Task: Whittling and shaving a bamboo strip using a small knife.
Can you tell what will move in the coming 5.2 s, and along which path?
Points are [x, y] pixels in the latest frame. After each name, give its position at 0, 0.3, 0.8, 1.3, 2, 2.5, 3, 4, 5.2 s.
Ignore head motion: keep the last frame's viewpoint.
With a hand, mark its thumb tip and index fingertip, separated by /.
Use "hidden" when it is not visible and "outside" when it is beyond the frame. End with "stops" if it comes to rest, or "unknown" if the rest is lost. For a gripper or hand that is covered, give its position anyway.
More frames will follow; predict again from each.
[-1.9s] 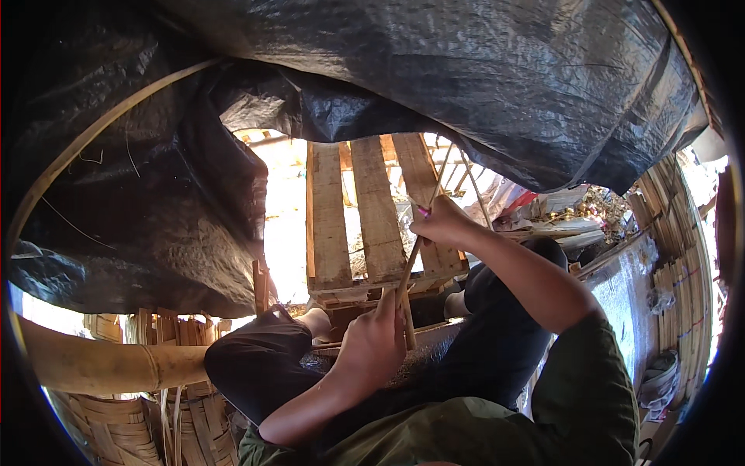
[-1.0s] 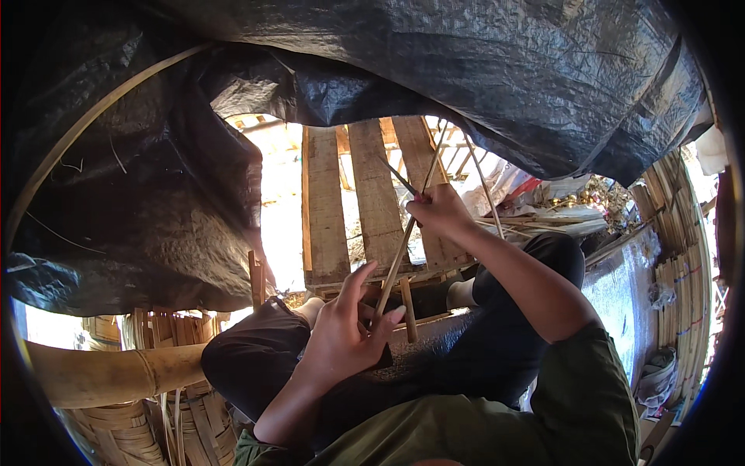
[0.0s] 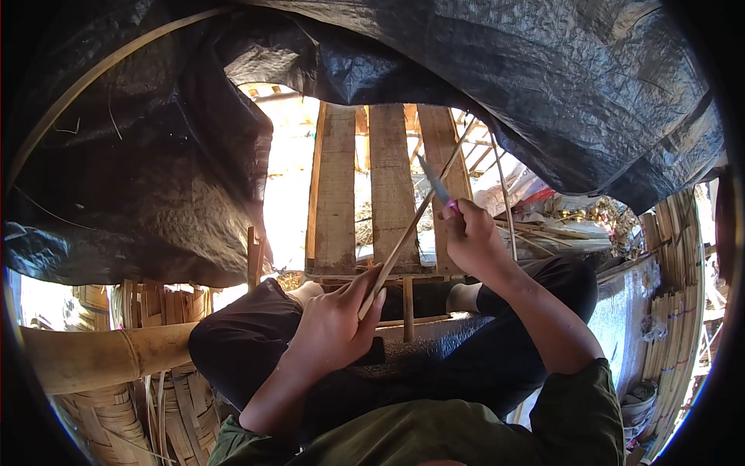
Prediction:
long bamboo strip: [424, 207] [416, 213] [411, 216] [411, 211] [413, 205] [408, 202] [418, 199] [408, 208] [403, 209]
small knife with pink handle: [446, 200] [418, 215] [382, 268] [388, 232] [382, 244] [377, 236] [395, 219] [377, 267] [383, 257]
left hand: [374, 301]/[375, 270] [372, 306]/[372, 267] [375, 296]/[372, 278] [373, 295]/[373, 281] [373, 286]/[378, 281] [367, 281]/[376, 278] [371, 281]/[375, 241] [359, 259]/[372, 285] [356, 257]/[368, 288]
right hand: [447, 210]/[450, 214] [431, 228]/[432, 232] [388, 279]/[404, 273] [403, 246]/[414, 246] [393, 253]/[403, 252] [393, 241]/[406, 242] [376, 235]/[396, 258] [394, 255]/[405, 261] [387, 260]/[398, 257]

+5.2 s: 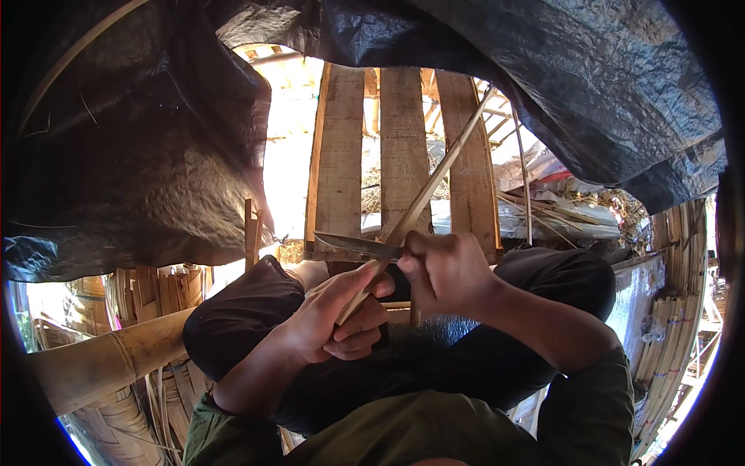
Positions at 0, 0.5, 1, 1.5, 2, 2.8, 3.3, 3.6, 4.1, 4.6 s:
long bamboo strip: [420, 200] [427, 196] [427, 198] [421, 203] [422, 218] [413, 216] [417, 212] [419, 207] [419, 202] [418, 200]
small knife with pink handle: [393, 253] [394, 236] [393, 246] [427, 181] [438, 175] [432, 178] [441, 179] [445, 174] [444, 167] [438, 172]
left hand: [362, 256]/[374, 294] [361, 260]/[370, 300] [368, 258]/[387, 298] [359, 254]/[380, 301] [368, 267]/[374, 313] [354, 268]/[371, 308] [355, 267]/[369, 307] [352, 265]/[365, 307] [350, 262]/[359, 304] [344, 257]/[351, 304]
right hand: [398, 259]/[410, 252] [407, 234]/[424, 239] [407, 242]/[434, 249] [435, 186]/[458, 199] [415, 194]/[432, 216] [414, 190]/[437, 218] [453, 172]/[450, 198] [451, 169]/[452, 194] [451, 155]/[453, 193] [443, 159]/[450, 198]

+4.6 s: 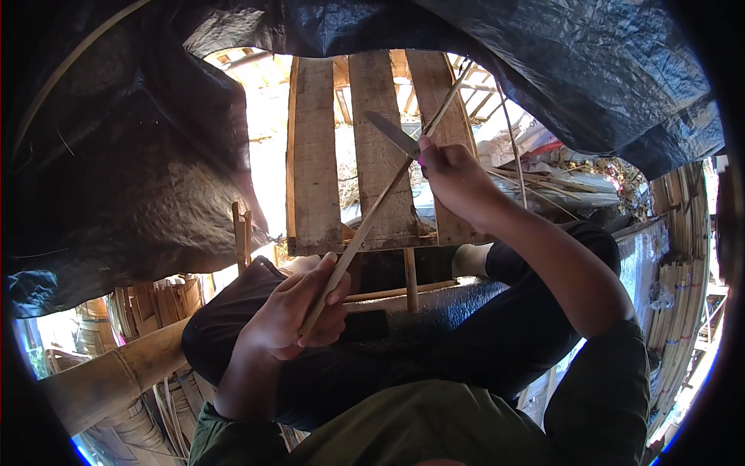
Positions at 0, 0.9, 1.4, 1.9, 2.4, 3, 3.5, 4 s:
small knife with pink handle: [417, 153] [415, 156] [409, 155] [408, 169] [406, 168] [421, 140] [409, 158] [402, 165]
left hand: [322, 252]/[333, 299] [316, 252]/[329, 298] [316, 253]/[330, 300] [317, 252]/[332, 296] [314, 251]/[331, 295] [320, 253]/[331, 299] [344, 289]/[349, 297] [335, 305]/[337, 294]
right hand: [421, 139]/[433, 178] [423, 135]/[437, 175] [418, 146]/[424, 184] [414, 151]/[426, 194] [409, 153]/[422, 194] [427, 127]/[433, 168] [420, 141]/[424, 181] [413, 155]/[416, 190]

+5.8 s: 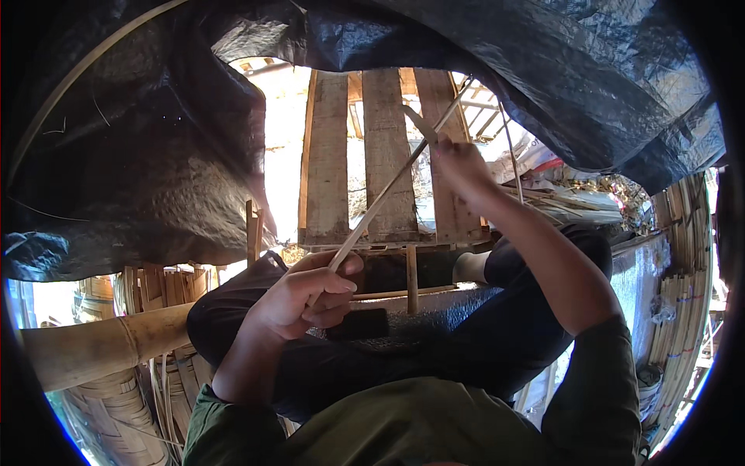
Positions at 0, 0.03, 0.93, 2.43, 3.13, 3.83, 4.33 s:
small knife with pink handle: [434, 141] [437, 146] [404, 166] [403, 171] [428, 151] [419, 146] [428, 139]
left hand: [352, 284]/[342, 277] [350, 286]/[342, 278] [319, 237]/[328, 274] [319, 237]/[328, 271] [313, 242]/[323, 280] [313, 240]/[325, 275] [311, 238]/[323, 273]
right hand: [440, 137]/[440, 174] [440, 138]/[440, 174] [408, 150]/[431, 192] [404, 160]/[422, 203] [430, 143]/[440, 184] [425, 147]/[430, 169] [431, 136]/[446, 172]

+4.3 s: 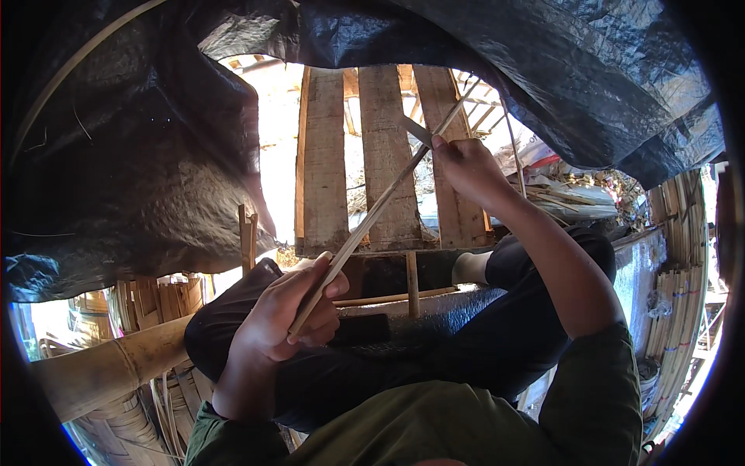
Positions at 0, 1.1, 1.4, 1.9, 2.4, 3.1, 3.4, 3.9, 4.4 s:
long bamboo strip: [390, 192] [386, 193] [385, 187] [382, 169] [384, 168] [410, 177] [405, 183] [404, 191] [403, 192]
small knife with pink handle: [432, 141] [427, 146] [451, 180] [518, 176] [494, 170] [477, 137] [439, 164] [426, 175] [423, 173]
left hand: [313, 254]/[328, 292] [313, 251]/[322, 288] [313, 267]/[324, 288] [281, 277]/[323, 256] [283, 275]/[327, 261] [351, 317]/[351, 300] [354, 314]/[352, 298] stops
right hand: [435, 138]/[450, 175] [432, 144]/[443, 183] [452, 193]/[445, 206] [528, 202]/[507, 194] [506, 197]/[484, 188] [488, 154]/[473, 156] [438, 180]/[441, 193] [412, 197]/[427, 213] [417, 196]/[429, 213]

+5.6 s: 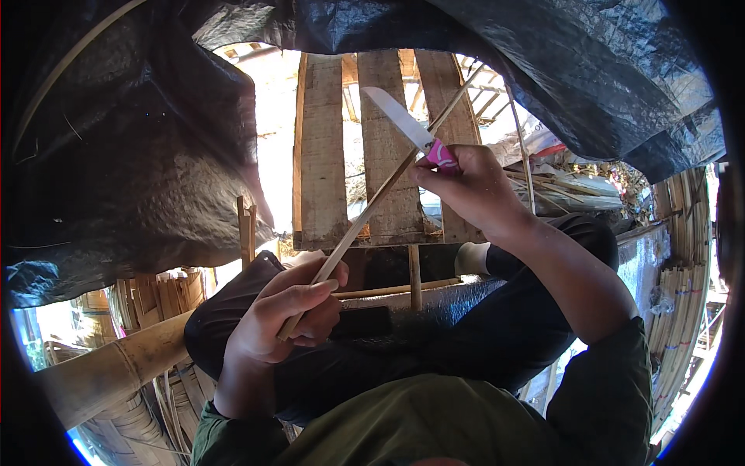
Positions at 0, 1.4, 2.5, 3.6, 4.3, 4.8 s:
long bamboo strip: [390, 183] [400, 189] [376, 183] [376, 186] [371, 176] [380, 166]
small knife with pink handle: [431, 147] [416, 84] [404, 124] [417, 134] [417, 136] [424, 120]
left hand: [322, 280]/[343, 281] [346, 275]/[363, 264] [304, 265]/[343, 257] [304, 243]/[329, 270] [288, 237]/[312, 265] [284, 233]/[302, 259]
right hand: [415, 174]/[422, 181] [416, 100]/[437, 124] [395, 144]/[411, 153] [421, 128]/[443, 169] [421, 132]/[436, 158] [427, 126]/[434, 157]

